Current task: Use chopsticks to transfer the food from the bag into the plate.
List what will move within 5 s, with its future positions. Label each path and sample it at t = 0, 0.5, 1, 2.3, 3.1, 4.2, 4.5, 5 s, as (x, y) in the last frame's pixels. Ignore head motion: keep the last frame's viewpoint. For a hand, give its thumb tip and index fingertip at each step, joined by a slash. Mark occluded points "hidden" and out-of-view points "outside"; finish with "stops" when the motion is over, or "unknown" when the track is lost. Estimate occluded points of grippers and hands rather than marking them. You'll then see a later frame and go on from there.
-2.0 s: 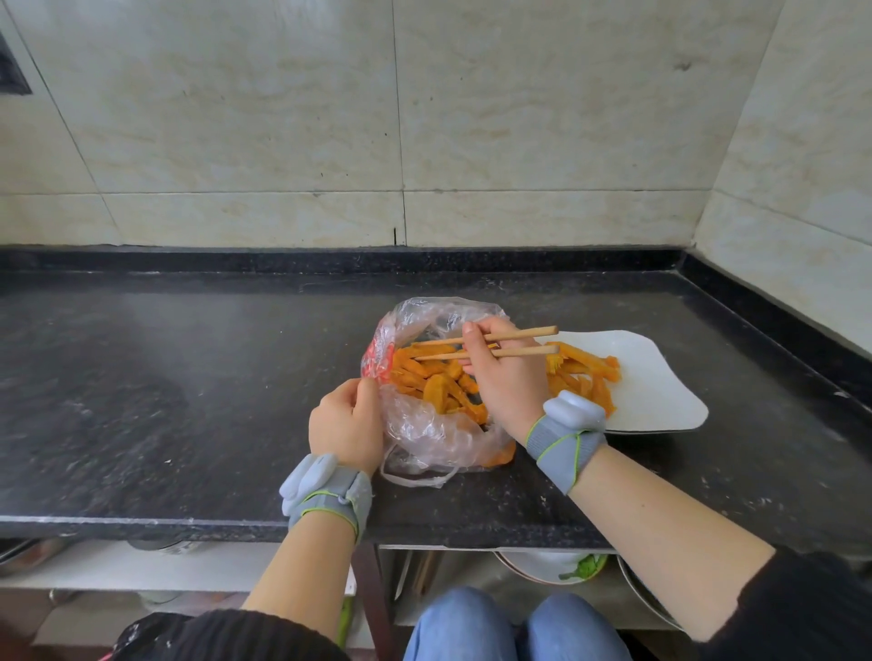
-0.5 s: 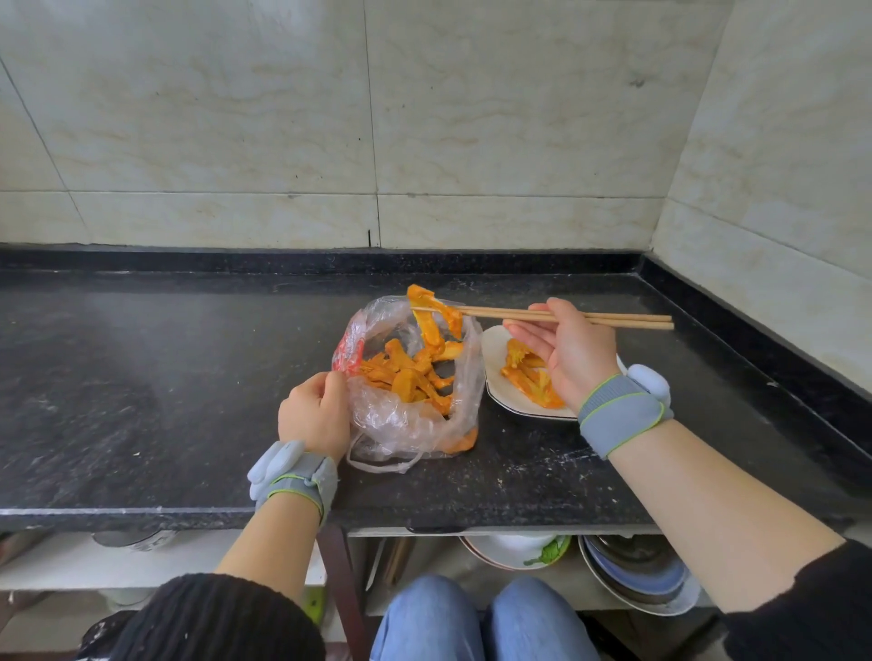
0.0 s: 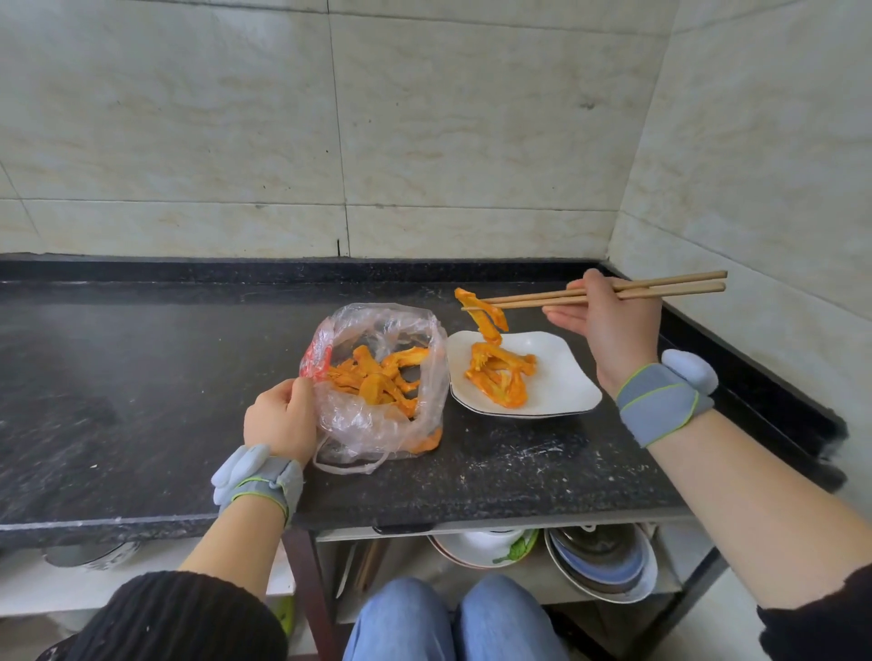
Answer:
pair of wooden chopsticks: (595, 293) (563, 328) (551, 297) (482, 355) (451, 376) (445, 373) (437, 367) (476, 350)
orange meat strips: (482, 315) (497, 361) (502, 365) hidden hidden hidden hidden hidden
thick bent orange meat strip: hidden hidden hidden (370, 385) (356, 375) (353, 366) (351, 361) (364, 343)
left hand: (301, 383)/(307, 411) (300, 386)/(305, 414) (300, 386)/(306, 414) (301, 384)/(304, 413) (302, 384)/(301, 414) (300, 385)/(296, 415) (297, 381)/(315, 372) (297, 380)/(315, 372)
right hand: (588, 273)/(570, 289) (545, 303)/(546, 331) (533, 277)/(537, 313) (464, 332)/(452, 349) (440, 352)/(427, 364) (442, 347)/(421, 364) (443, 339)/(421, 357) (484, 328)/(464, 344)

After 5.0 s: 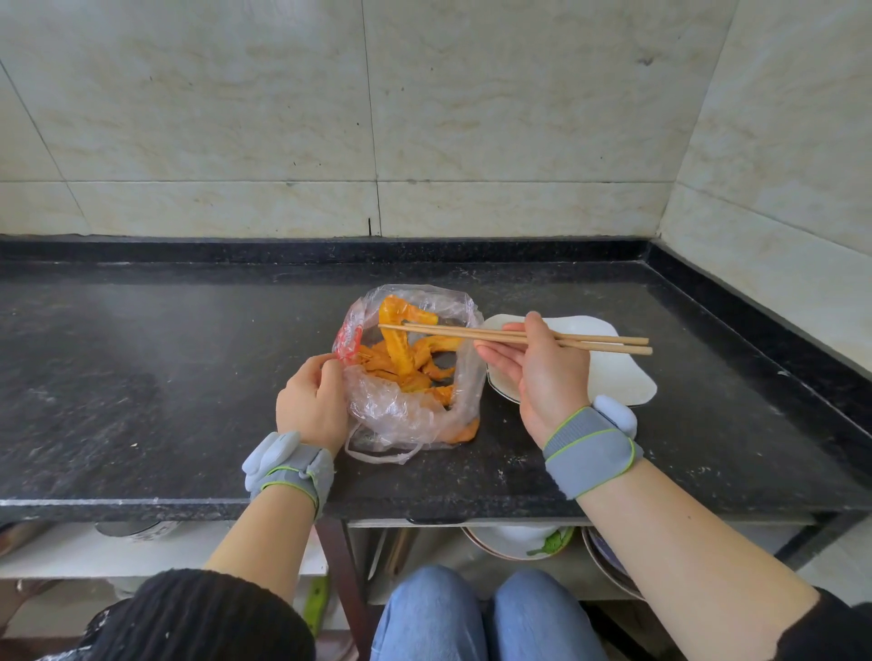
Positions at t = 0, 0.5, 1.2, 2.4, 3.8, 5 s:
pair of wooden chopsticks: (518, 337) (645, 281) (661, 303) (542, 322) (480, 324) (630, 280)
thick bent orange meat strip: (396, 327) (497, 279) (532, 354) hidden hidden hidden
slim orange meat strip: hidden hidden hidden (396, 342) (389, 339) (490, 299)
left hand: (328, 365)/(346, 357) (333, 366)/(345, 385) (334, 368)/(348, 387) (331, 369)/(342, 390) (334, 369)/(335, 398) (337, 370)/(339, 401)
right hand: (527, 313)/(505, 330) (649, 252)/(623, 274) (653, 278)/(633, 300) (531, 291)/(514, 312) (476, 300)/(457, 319) (626, 243)/(595, 273)

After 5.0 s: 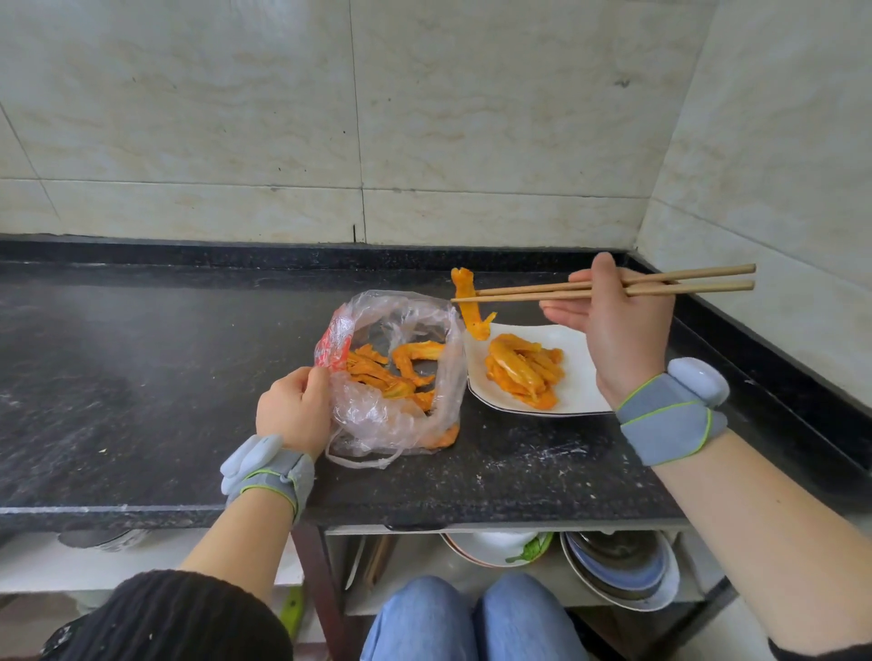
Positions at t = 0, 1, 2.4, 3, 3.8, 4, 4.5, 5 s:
pair of wooden chopsticks: (604, 289) (613, 313) (464, 347) (446, 380) (435, 381) (473, 350) (448, 348) (431, 347)
slim orange meat strip: (469, 305) (546, 359) hidden hidden hidden hidden hidden hidden
curved orange meat strip: (413, 352) (413, 352) (413, 352) (401, 341) (368, 344) stops
right hand: (599, 253)/(570, 281) (597, 278)/(597, 317) (448, 327)/(451, 347) (417, 359)/(425, 366) (405, 366)/(407, 368) (443, 323)/(443, 347) (431, 325)/(422, 340) (418, 323)/(410, 341)

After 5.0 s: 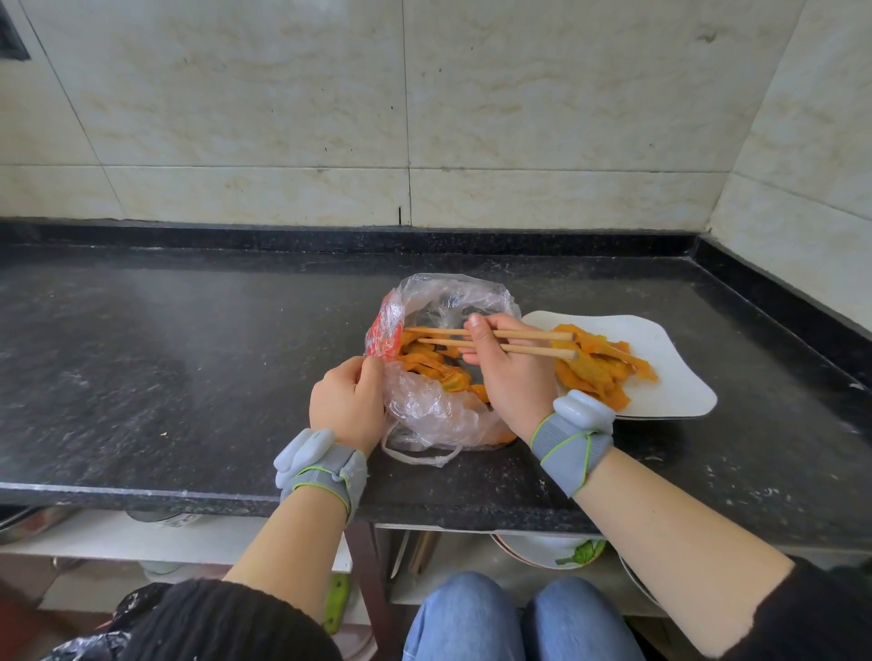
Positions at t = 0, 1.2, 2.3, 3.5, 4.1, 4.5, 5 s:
pair of wooden chopsticks: (490, 339) (708, 300) (729, 343) (544, 341) (501, 374) (508, 365) (561, 349)
curved orange meat strip: (414, 338) (517, 278) (604, 344) hidden hidden hidden hidden
long orange meat strip: hidden hidden hidden hidden hidden (443, 368) (460, 345)
right hand: (477, 314)/(467, 332) (710, 258)/(676, 278) (720, 303)/(704, 335) (523, 314)/(504, 335) (483, 343)/(482, 373) (492, 332)/(490, 362) (544, 309)/(530, 338)

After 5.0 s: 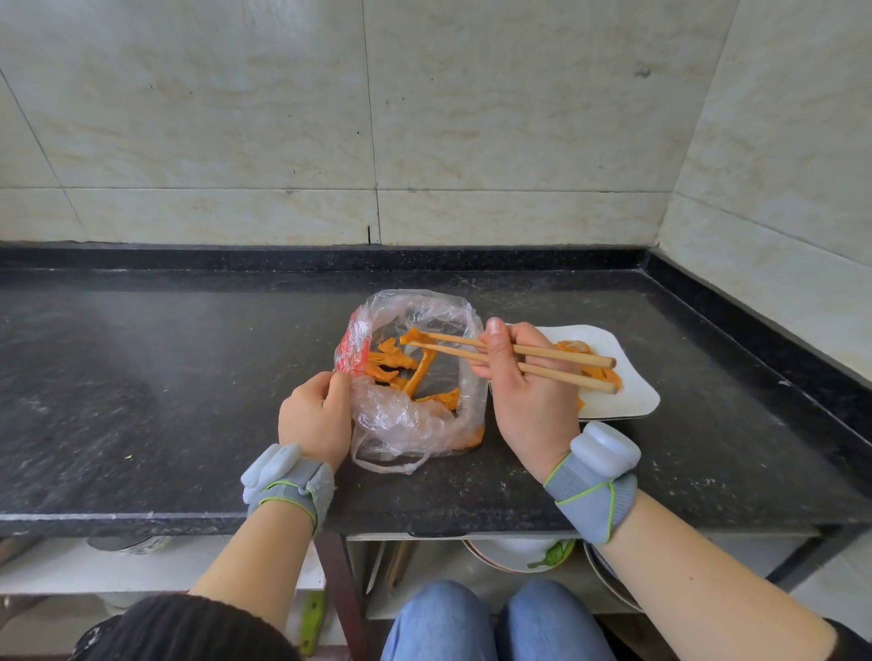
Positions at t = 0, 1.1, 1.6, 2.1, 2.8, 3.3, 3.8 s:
pair of wooden chopsticks: (514, 357) (716, 319) (689, 334) (684, 332) (591, 321) (469, 354) (441, 359)
long orange meat strip: (421, 357) (579, 355) (588, 371) hidden hidden hidden hidden
right hand: (496, 321)/(486, 348) (694, 270)/(678, 317) (672, 291)/(663, 333) (667, 295)/(658, 331) (563, 284)/(553, 322) (457, 324)/(442, 340) (426, 331)/(430, 361)

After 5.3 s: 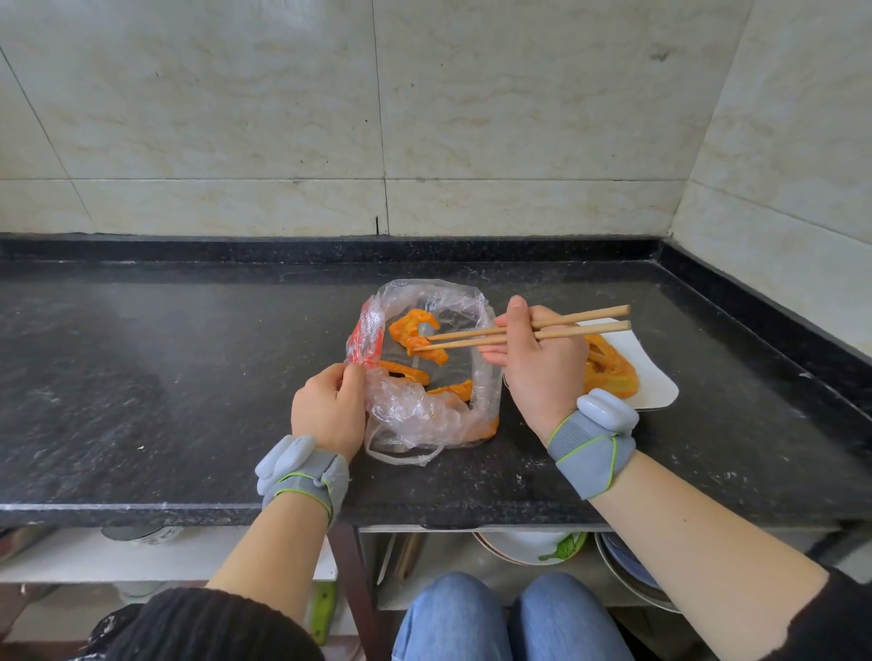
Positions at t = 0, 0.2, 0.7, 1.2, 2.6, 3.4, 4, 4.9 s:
pair of wooden chopsticks: (522, 331) (551, 318) (692, 303) (678, 332) (648, 299) (472, 327) (494, 313) (555, 279)
curled orange meat piece: (416, 334) (431, 316) (535, 297) (549, 355) (552, 360) hidden hidden hidden
small orange meat piece: hidden (410, 341) (410, 341) (410, 341) (410, 341) (408, 338) (413, 339) (443, 316)
right hand: (517, 297)/(495, 323) (545, 278)/(521, 307) (685, 258)/(653, 290) (665, 297)/(636, 327) (611, 271)/(590, 298) (460, 300)/(452, 323) (485, 289)/(473, 310) (542, 247)/(523, 277)

